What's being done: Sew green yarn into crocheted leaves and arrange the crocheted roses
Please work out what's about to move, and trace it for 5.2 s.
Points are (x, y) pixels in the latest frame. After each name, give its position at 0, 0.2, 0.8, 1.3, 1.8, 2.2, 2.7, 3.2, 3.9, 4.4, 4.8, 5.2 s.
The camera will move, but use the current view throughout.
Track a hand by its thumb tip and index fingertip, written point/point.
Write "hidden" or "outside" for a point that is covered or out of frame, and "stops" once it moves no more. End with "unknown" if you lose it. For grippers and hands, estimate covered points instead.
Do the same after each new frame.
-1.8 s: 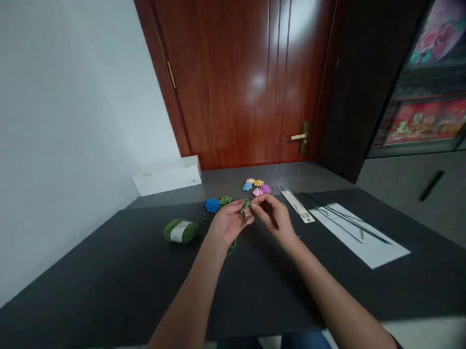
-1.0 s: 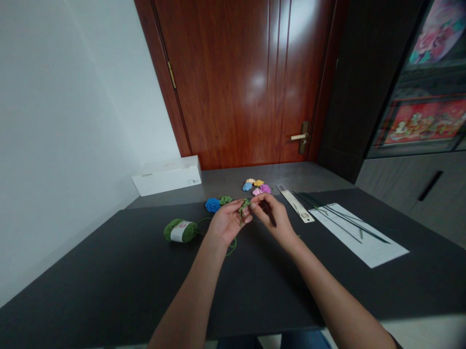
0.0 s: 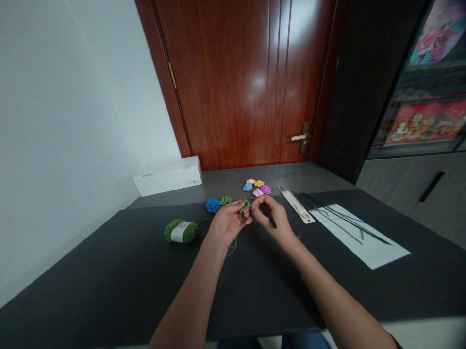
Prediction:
right hand: (252, 208)/(254, 209) (253, 208)/(253, 205) (253, 208)/(254, 211) (249, 208)/(249, 204) (258, 198)/(258, 205) (250, 206)/(252, 205) (262, 197)/(260, 209) (247, 209)/(250, 204) (255, 210)/(255, 216) (252, 204)/(253, 210) stops

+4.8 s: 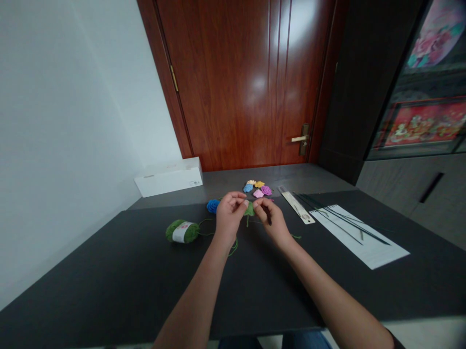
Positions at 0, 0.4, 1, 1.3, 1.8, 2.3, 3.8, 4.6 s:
green crocheted leaf with yarn tails: (250, 208) (251, 208) (254, 204) (252, 210) (251, 206) (252, 204) (240, 200) (244, 199)
left hand: (249, 201)/(245, 197) (250, 202)/(247, 198) (250, 206)/(249, 194) (249, 207)/(255, 205) (253, 206)/(248, 197) (252, 205)/(246, 198) (240, 198)/(235, 200) (243, 197)/(238, 201)
right hand: (253, 204)/(254, 211) (254, 204)/(255, 210) (258, 200)/(260, 207) (254, 203)/(257, 211) (253, 204)/(254, 208) (255, 205)/(254, 208) (244, 214)/(246, 220) (251, 207)/(249, 206)

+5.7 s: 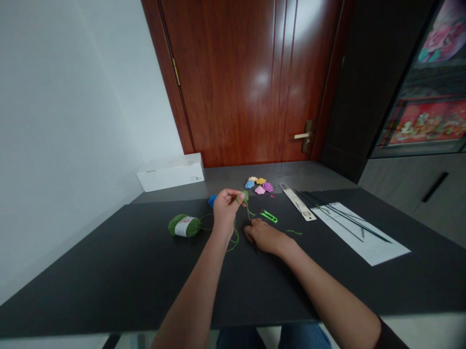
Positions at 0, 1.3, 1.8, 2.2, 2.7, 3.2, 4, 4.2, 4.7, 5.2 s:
green crocheted leaf with yarn tails: (245, 196) (245, 194) (239, 149) (229, 143) (232, 143) (229, 145) (231, 145) (230, 145) stops
metal yarn needle: hidden (257, 199) (247, 147) (232, 150) (241, 148) (242, 148) (242, 149) (241, 150) (237, 146) (231, 153)
left hand: (246, 194)/(240, 196) (245, 196)/(241, 191) (238, 149)/(235, 142) (227, 145)/(222, 137) (232, 150)/(222, 144) (227, 151)/(218, 146) (232, 147)/(221, 143) (231, 147)/(220, 144) (227, 146)/(219, 142) (225, 143)/(217, 141)
right hand: (252, 235)/(250, 242) (253, 202)/(255, 205) (247, 150)/(248, 156) (234, 151)/(233, 156) (233, 158)/(239, 161) (235, 157)/(243, 162) (235, 159)/(244, 163) (234, 161)/(243, 163) (240, 155)/(238, 161) (239, 160)/(233, 160)

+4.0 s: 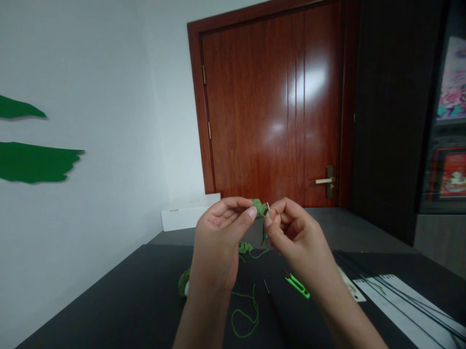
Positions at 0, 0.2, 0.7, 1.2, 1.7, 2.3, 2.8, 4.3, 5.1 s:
metal yarn needle: (269, 210) (268, 212) (264, 208) (258, 213) (259, 214) (258, 212) (258, 211) (260, 210) (264, 213)
right hand: (262, 222)/(271, 226) (261, 223)/(270, 226) (268, 218)/(265, 222) (266, 222)/(259, 220) (265, 220)/(259, 221) (262, 217)/(256, 220) (262, 214)/(259, 221) (265, 216)/(261, 222) (266, 212)/(270, 228)

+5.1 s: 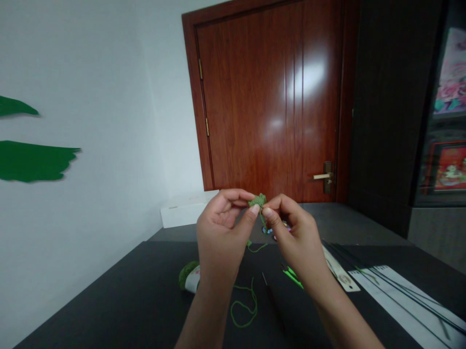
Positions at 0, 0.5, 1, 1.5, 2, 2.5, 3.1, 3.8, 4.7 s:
right hand: (264, 208)/(268, 223) (267, 210)/(264, 219) (263, 207)/(266, 224) (263, 209)/(266, 220) (259, 214)/(257, 216) (263, 214)/(261, 218) (258, 213)/(259, 218) (262, 210)/(260, 216) (263, 210)/(266, 220)

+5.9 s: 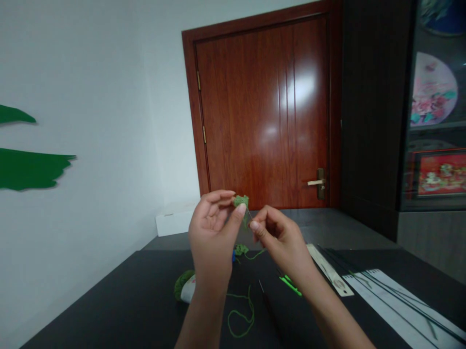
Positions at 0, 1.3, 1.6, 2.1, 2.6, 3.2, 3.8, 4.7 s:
metal yarn needle: (250, 216) (257, 209) (258, 207) (257, 203) (247, 199) (255, 200) (251, 197) (261, 204)
left hand: (242, 208)/(230, 198) (246, 209)/(239, 204) (246, 209)/(237, 206) (244, 208)/(237, 206) (238, 205)/(231, 204) (245, 207)/(237, 205) (239, 205)/(232, 203) (249, 210)/(240, 208)
right hand: (252, 222)/(257, 233) (262, 214)/(263, 217) (245, 227)/(251, 229) (248, 222)/(254, 214) (259, 210)/(265, 219) (263, 207)/(264, 204) (264, 209)/(265, 202) (260, 209)/(271, 201)

